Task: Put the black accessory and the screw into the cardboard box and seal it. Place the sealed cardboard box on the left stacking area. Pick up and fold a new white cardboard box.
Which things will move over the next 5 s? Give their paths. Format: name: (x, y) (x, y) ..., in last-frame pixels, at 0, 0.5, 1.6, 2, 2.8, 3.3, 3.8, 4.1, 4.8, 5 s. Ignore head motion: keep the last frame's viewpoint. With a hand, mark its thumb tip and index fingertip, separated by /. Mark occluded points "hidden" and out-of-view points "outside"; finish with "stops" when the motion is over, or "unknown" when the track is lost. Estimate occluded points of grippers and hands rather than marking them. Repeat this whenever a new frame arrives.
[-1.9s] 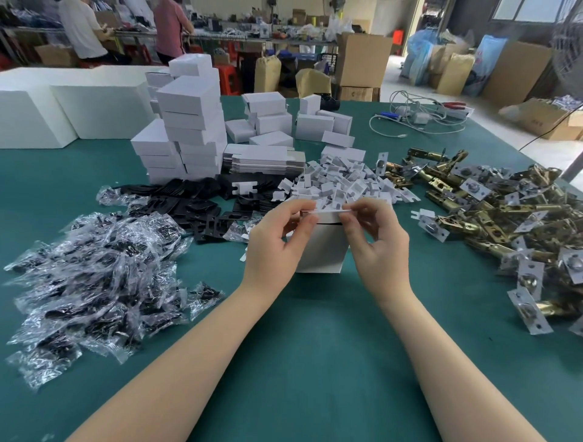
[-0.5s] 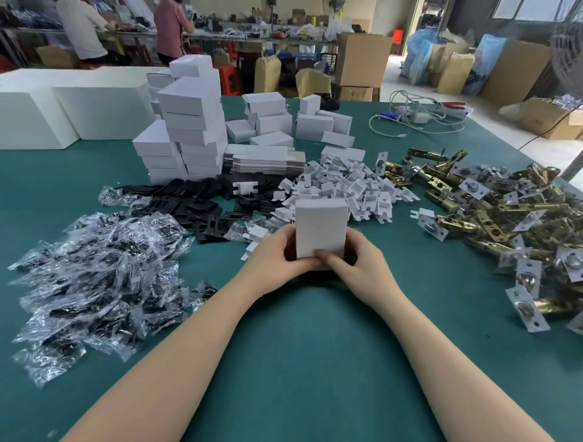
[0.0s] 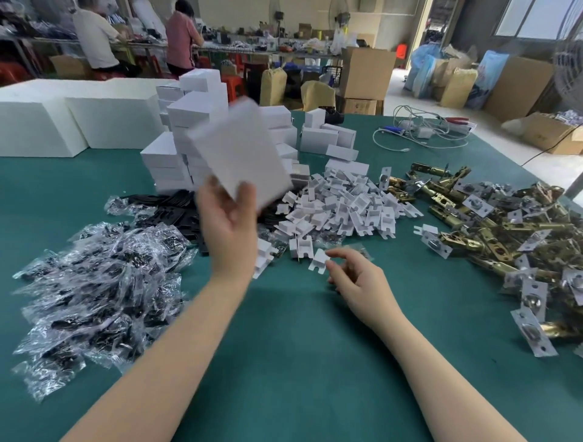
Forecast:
white cardboard box: (241, 155) (145, 122) (155, 136) stops
white cardboard box: (265, 163) (265, 163) (265, 163) (267, 163) (317, 213) (327, 218) (330, 212) (337, 212) (343, 231) (324, 229)
left hand: (241, 175)/(228, 166) (124, 109)/(131, 122) (269, 103)/(275, 85) (261, 174)/(263, 177) (294, 221)/(302, 221) (321, 257)/(317, 205) (311, 234)/(308, 204) (320, 245)/(321, 205) (343, 245)/(328, 224) (307, 231)/(292, 216)
right hand: (326, 262)/(323, 257) (324, 264)/(322, 263) (326, 263)/(323, 263) (324, 263)/(322, 264) (369, 240)/(361, 227) (336, 254)/(355, 223) (331, 251)/(349, 222) (343, 250)/(360, 219) (362, 247)/(352, 230) (336, 256)/(339, 232)

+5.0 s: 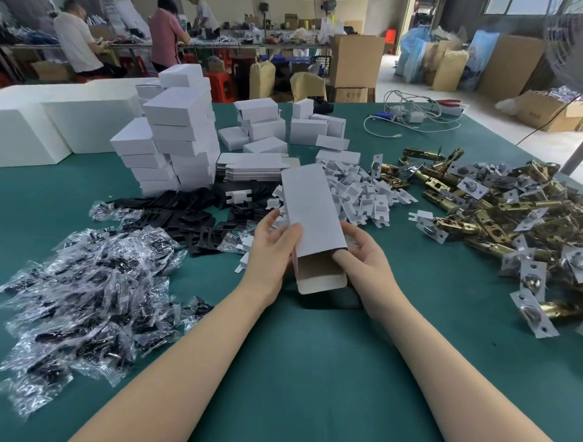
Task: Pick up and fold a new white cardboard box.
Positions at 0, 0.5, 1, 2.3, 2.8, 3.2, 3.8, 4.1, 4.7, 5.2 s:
white cardboard box: (314, 221) (338, 238) (340, 252) (313, 231) (324, 228) (317, 232) (327, 236) (329, 237) (319, 227) (319, 230)
left hand: (298, 225)/(282, 211) (327, 253)/(325, 225) (332, 266)/(332, 231) (283, 221)/(291, 223) (300, 233)/(301, 210) (294, 226)/(297, 206) (307, 240)/(310, 219) (322, 251)/(313, 226) (303, 234)/(299, 224) (308, 238)/(308, 231)
right hand: (328, 249)/(330, 224) (360, 219)/(348, 244) (370, 218)/(370, 248) (342, 231)/(336, 246) (353, 227)/(347, 214) (339, 235)/(335, 224) (357, 243)/(345, 220) (341, 247)/(349, 230) (336, 259)/(332, 235) (328, 266)/(323, 254)

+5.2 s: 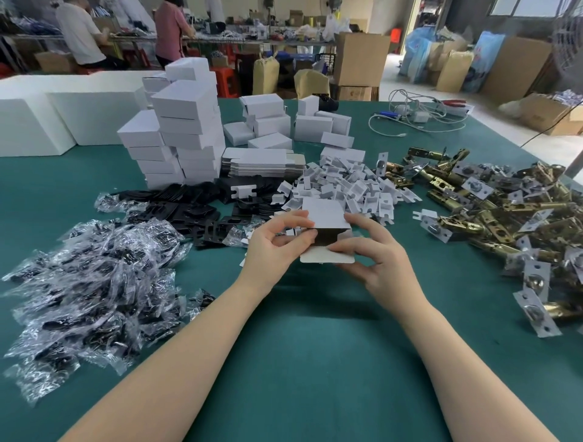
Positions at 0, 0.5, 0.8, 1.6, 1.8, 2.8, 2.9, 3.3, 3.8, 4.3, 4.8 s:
white cardboard box: (325, 226) (328, 224) (327, 228) (333, 200) (328, 231) (324, 240) (322, 238) (320, 238) (318, 232) (325, 243) (339, 224)
left hand: (314, 233)/(314, 226) (326, 236)/(325, 223) (325, 242)/(326, 235) (352, 263)/(343, 226) (328, 259)/(329, 206) (332, 263)/(316, 212) (328, 265)/(313, 211) (324, 266)/(308, 211) (332, 256)/(307, 206) (334, 264)/(320, 204) (328, 240)/(314, 204)
right hand: (334, 262)/(329, 249) (345, 242)/(342, 242) (351, 230)/(350, 224) (355, 231)/(365, 219) (351, 238)/(364, 201) (355, 228)/(355, 208) (346, 233)/(352, 204) (336, 251)/(345, 209) (330, 247)/(340, 206) (349, 269)/(332, 235) (336, 248)/(347, 219)

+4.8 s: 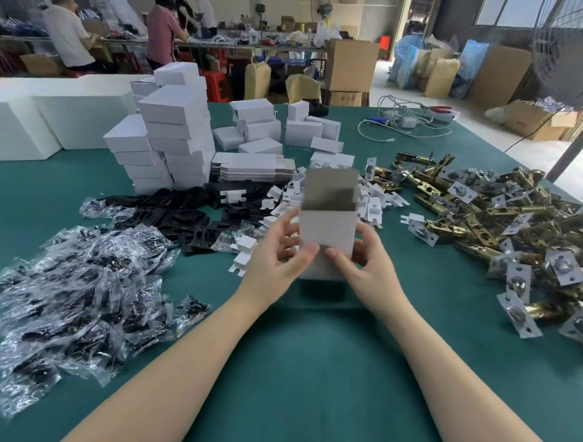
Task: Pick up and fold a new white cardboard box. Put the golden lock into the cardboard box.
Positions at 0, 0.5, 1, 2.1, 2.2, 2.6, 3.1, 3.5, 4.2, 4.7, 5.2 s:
white cardboard box: (327, 230) (329, 244) (328, 243) (326, 242) (323, 239) (324, 243) (318, 234) stops
golden latch lock: hidden hidden (436, 220) (330, 188) (326, 190) hidden hidden hidden hidden hidden hidden
small white plastic insert: hidden hidden hidden hidden hidden hidden hidden hidden hidden (356, 246) (382, 170)
left hand: (316, 245)/(303, 210) (323, 257)/(317, 236) (322, 257)/(316, 235) (316, 251)/(314, 228) (314, 250)/(313, 227) (315, 252)/(313, 232) (307, 244)/(306, 228) stops
right hand: (324, 253)/(335, 224) (387, 209)/(386, 201) (426, 222)/(427, 213) (334, 157)/(331, 151) (329, 163)/(323, 155) (320, 207)/(319, 200) (366, 227)/(369, 206) (367, 219)/(372, 193) (360, 224)/(366, 217) (351, 257)/(350, 235) (373, 173)/(385, 145)

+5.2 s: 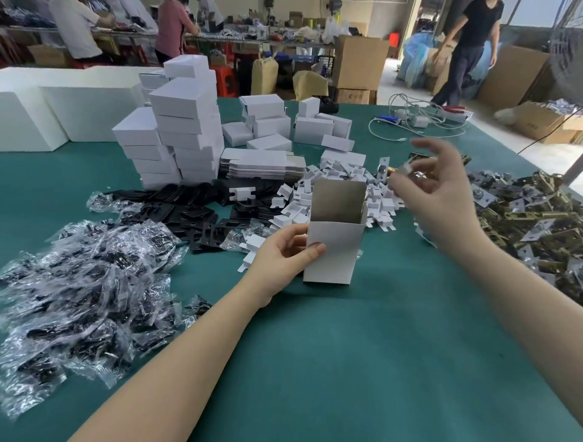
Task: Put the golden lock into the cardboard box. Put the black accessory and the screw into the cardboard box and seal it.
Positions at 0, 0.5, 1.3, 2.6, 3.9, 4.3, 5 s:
small white plastic insert: (404, 170) (353, 203) (343, 195) hidden hidden hidden hidden
black strike plate: hidden hidden hidden hidden (212, 189) (234, 176) (338, 184)
left hand: (320, 246)/(321, 228) (322, 247)/(323, 229) (318, 245)/(317, 228) (327, 246)/(323, 221) (209, 188)/(211, 186) (232, 164)/(230, 163) (333, 177)/(343, 169)
right hand: (393, 173)/(408, 144) (351, 216)/(339, 196) (340, 201)/(327, 193) (347, 224)/(364, 202) (329, 257)/(338, 234) (330, 256)/(338, 234) (331, 250)/(341, 230)

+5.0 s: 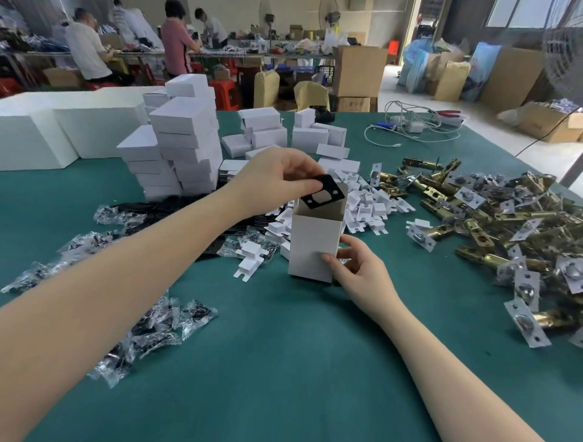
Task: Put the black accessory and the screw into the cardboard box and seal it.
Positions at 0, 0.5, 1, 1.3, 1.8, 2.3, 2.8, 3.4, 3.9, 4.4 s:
small clear bag of screws: hidden hidden hidden hidden hidden (161, 220) (206, 206) (305, 191) (322, 222) hidden
left hand: (317, 185)/(326, 177) (319, 192)/(331, 186) (326, 205)/(337, 211) (317, 211)/(304, 166) (191, 221)/(178, 206) (164, 220)/(152, 216) (200, 208)/(207, 196) (293, 187)/(303, 180) (310, 208)/(335, 210) (301, 219)/(298, 189)
right hand: (320, 254)/(327, 235) (323, 249)/(326, 233) (323, 248)/(326, 232) (323, 253)/(328, 230) (324, 259)/(326, 237) (325, 258)/(325, 238) (323, 258)/(324, 238) (323, 257)/(324, 237) (322, 259)/(324, 237) (328, 254)/(337, 219)

